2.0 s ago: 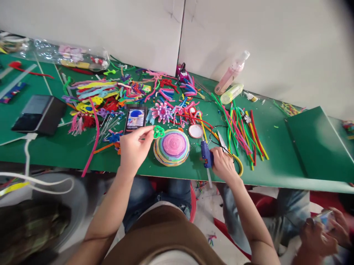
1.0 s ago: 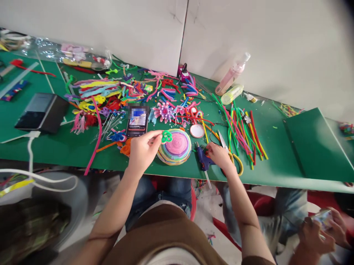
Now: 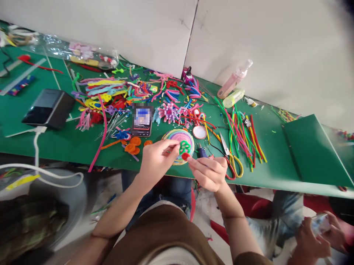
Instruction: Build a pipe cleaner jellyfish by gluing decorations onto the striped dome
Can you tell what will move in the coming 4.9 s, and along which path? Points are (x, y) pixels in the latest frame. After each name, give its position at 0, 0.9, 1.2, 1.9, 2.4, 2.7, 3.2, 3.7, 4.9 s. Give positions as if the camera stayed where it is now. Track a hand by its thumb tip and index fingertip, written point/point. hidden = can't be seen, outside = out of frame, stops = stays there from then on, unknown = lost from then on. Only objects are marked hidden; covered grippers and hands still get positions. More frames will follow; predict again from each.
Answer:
green pipe cleaner flower: (185, 148) (181, 146) (178, 147) (178, 148) (174, 147) (172, 151) (164, 172) (155, 172) (166, 157)
small red pipe cleaner coil: (185, 157) (180, 148) (178, 148) (175, 148) (173, 149) hidden hidden hidden hidden
left hand: (178, 146)/(180, 145) (174, 145)/(178, 147) (172, 145)/(175, 145) (171, 149)/(176, 148) (167, 148)/(170, 146) (170, 155)/(171, 144) (164, 173)/(169, 170) (156, 173)/(159, 170) (160, 157)/(154, 143)
right hand: (191, 168)/(194, 177) (185, 157)/(180, 160) (193, 150)/(193, 147) (176, 150)/(176, 147) (171, 151)/(172, 146) (178, 153)/(174, 152) (170, 171)/(165, 173) (181, 167)/(197, 152) (173, 160)/(173, 151)

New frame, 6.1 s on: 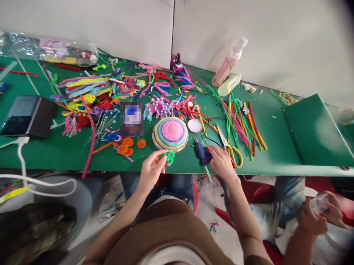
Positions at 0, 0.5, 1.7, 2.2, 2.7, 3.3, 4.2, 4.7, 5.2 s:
blue hot glue gun: (202, 154) (206, 155) (194, 163) (195, 163) (193, 164) (209, 152) (212, 160) stops
green pipe cleaner flower: (169, 157) (164, 153) (167, 151) (165, 151) (165, 152) (156, 155) (186, 150) (191, 137) (187, 149)
striped pipe cleaner dome: (170, 134) (170, 134) (170, 134) (170, 134) (170, 134) (170, 134) (170, 134) (163, 134) (166, 139)
left hand: (168, 157)/(168, 153) (166, 158)/(165, 148) (165, 158)/(167, 146) (162, 158)/(166, 147) (161, 159)/(165, 148) (156, 159)/(155, 149) (158, 161)/(158, 152) (167, 152)/(168, 141) (154, 150)/(158, 146)
right hand: (214, 160)/(207, 148) (204, 159)/(204, 157) (189, 163)/(198, 169) (188, 162)/(198, 170) (187, 163)/(195, 170) (219, 160)/(213, 148) (190, 151)/(190, 152) (194, 137)/(194, 141) (192, 147)/(189, 146)

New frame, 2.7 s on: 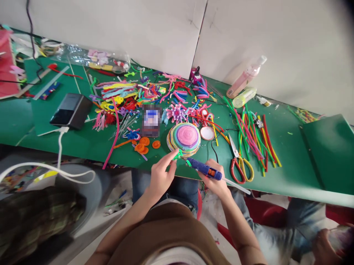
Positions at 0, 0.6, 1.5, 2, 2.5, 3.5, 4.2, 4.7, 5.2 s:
blue hot glue gun: (206, 169) (220, 161) (226, 168) stops
green pipe cleaner flower: (179, 155) (169, 157) (198, 156) (205, 143) (201, 155) (185, 159) (173, 153) (169, 144) (178, 145)
striped pipe cleaner dome: (184, 138) (184, 138) (184, 138) (178, 138) (181, 143) (184, 143) (181, 144) (177, 134) (179, 135)
left hand: (175, 161)/(179, 151) (169, 160)/(168, 150) (170, 162)/(170, 154) (181, 155)/(182, 145) (171, 151)/(174, 148) (189, 164)/(183, 150) (176, 152)/(172, 144) (170, 141)/(170, 141) (182, 147)/(178, 143)
right hand: (198, 168)/(205, 176) (229, 170)/(223, 157) (201, 157)/(201, 158) (208, 144)/(208, 148) (207, 153)/(203, 152) (188, 158)/(188, 160) (189, 160)/(187, 168) (184, 156)/(191, 162) (182, 143)/(179, 142)

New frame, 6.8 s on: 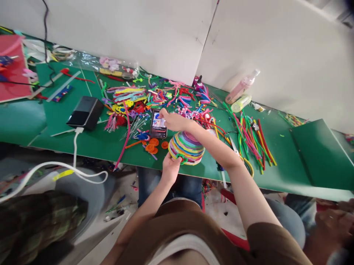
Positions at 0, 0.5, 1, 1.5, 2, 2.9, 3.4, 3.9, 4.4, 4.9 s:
green pipe cleaner flower: (180, 158) (174, 156) (184, 156) (183, 156) (184, 157) (186, 157) (190, 158) (200, 155) (204, 155) (202, 153)
small red pipe cleaner coil: (180, 160) (174, 157) (177, 157) (181, 157) (184, 157) hidden hidden hidden (204, 155) (202, 153)
striped pipe cleaner dome: (186, 148) (181, 144) (186, 144) (185, 144) (184, 143) (185, 143) (187, 144) (198, 140) (200, 140) (196, 139)
orange pipe cleaner spiral: (165, 145) (165, 145) (165, 145) (165, 145) (165, 145) (165, 145) (165, 145) (164, 149) (162, 153) (161, 159)
left hand: (182, 157)/(177, 147) (174, 154)/(171, 146) (185, 156)/(180, 149) (185, 156)/(179, 149) (182, 156)/(181, 150) (186, 157)/(184, 150) (189, 158)/(184, 149) (197, 149)/(190, 148) (191, 143)/(195, 149) unknown
right hand: (168, 121)/(160, 117) (169, 110)/(165, 108) (189, 143)/(187, 140) (188, 141)/(184, 138) (187, 140)/(183, 137) (187, 141)/(184, 138) (190, 144)/(187, 140) (165, 149)/(162, 149) (165, 149)/(162, 148) (168, 157)/(157, 156)

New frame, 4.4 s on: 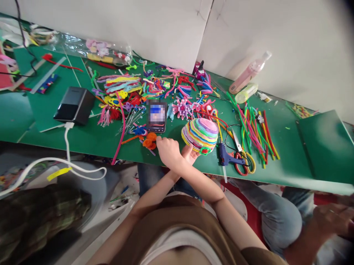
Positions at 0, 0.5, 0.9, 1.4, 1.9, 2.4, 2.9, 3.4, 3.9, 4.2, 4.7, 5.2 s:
green pipe cleaner flower: (205, 151) (202, 149) (201, 147) (198, 144) (198, 147) (194, 149) (192, 149) (188, 151) (187, 155) stops
small red pipe cleaner coil: (205, 151) (202, 149) (201, 147) (198, 144) (198, 147) (195, 148) (192, 149) (188, 152) (187, 156) stops
striped pipe cleaner dome: (200, 135) (196, 134) (193, 133) (188, 132) (186, 132) (186, 133) (187, 134) (185, 136) (183, 135) (184, 135) (184, 137) (189, 137)
orange pipe cleaner spiral: (160, 149) (158, 156) (177, 162) (207, 138) (190, 138) (187, 141) (183, 141) (181, 144) (180, 147) (180, 147) (177, 147) (192, 149)
right hand: (162, 145)/(160, 144) (165, 154)/(154, 153) (177, 162)/(172, 157) (211, 137)/(211, 135) (189, 133)/(188, 129) (190, 137)/(186, 133) (211, 132)/(208, 131) (201, 140)/(199, 139) (183, 144)/(180, 141) (182, 143)/(180, 138) (191, 151)/(187, 149) (198, 153)/(195, 146)

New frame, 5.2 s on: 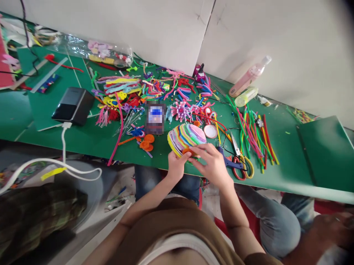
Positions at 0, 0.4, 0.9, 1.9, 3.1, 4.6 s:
blue hot glue gun: (229, 162) (229, 162) (220, 158) (219, 156) (232, 152) (216, 166)
green pipe cleaner flower: (183, 158) (185, 157) (186, 156) (176, 171) (190, 153) (196, 155)
small red pipe cleaner coil: (183, 159) (185, 158) (186, 157) (176, 171) (190, 153) hidden
striped pipe cleaner dome: (186, 140) (180, 142) (181, 141) (178, 152) (184, 142) (180, 142)
orange pipe cleaner spiral: (188, 152) (211, 141) (207, 143) (201, 146) stops
left hand: (189, 150)/(184, 146) (173, 147)/(176, 143) (174, 147)/(175, 141) (167, 158)/(168, 153) (179, 152)/(179, 146) (189, 158)/(184, 151)
right hand: (194, 157)/(191, 149) (214, 143)/(211, 140) (222, 156)/(217, 150) (195, 122)/(190, 112) (233, 158)/(230, 150) (210, 168)/(217, 172)

